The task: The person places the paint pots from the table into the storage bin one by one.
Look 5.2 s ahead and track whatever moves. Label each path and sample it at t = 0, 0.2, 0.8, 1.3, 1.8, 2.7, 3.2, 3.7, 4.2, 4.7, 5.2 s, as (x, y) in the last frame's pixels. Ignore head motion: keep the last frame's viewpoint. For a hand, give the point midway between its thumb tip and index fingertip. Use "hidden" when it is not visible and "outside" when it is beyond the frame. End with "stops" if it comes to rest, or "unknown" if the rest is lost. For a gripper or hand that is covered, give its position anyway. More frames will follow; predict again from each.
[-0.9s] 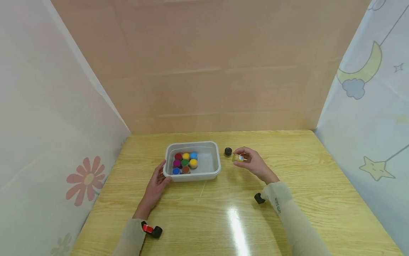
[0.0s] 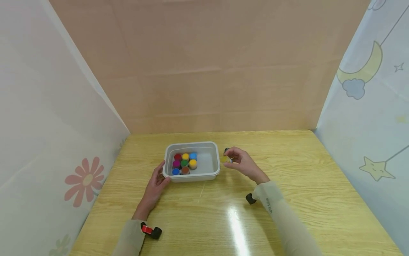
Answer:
ochre yellow paint pot: (230, 159) (221, 159) (206, 161) (199, 164) (195, 166) (194, 170) stops
right hand: (227, 161) (223, 161) (205, 162) (198, 165) (196, 169) (194, 172) (194, 172) (194, 173) (194, 172) (194, 172) (206, 150)

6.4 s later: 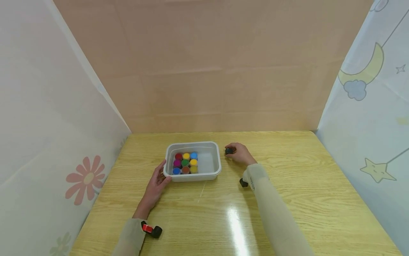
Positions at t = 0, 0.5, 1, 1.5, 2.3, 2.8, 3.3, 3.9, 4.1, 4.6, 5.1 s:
black paint pot: (229, 152) (229, 152) (229, 148) (227, 145) (227, 142) (221, 143) (212, 145) (209, 148) (207, 149) (203, 151) (202, 153)
right hand: (229, 152) (230, 152) (228, 149) (227, 145) (226, 141) (220, 142) (213, 147) (209, 148) (207, 149) (204, 152) (202, 155)

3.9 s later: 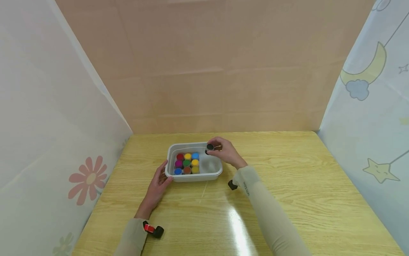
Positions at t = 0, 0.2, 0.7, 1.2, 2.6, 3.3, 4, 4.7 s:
black paint pot: (210, 149) (207, 149) (204, 152) (203, 153) (203, 157) stops
right hand: (210, 149) (208, 150) (205, 153) (203, 155) (204, 159) (205, 158) (210, 155) (223, 159)

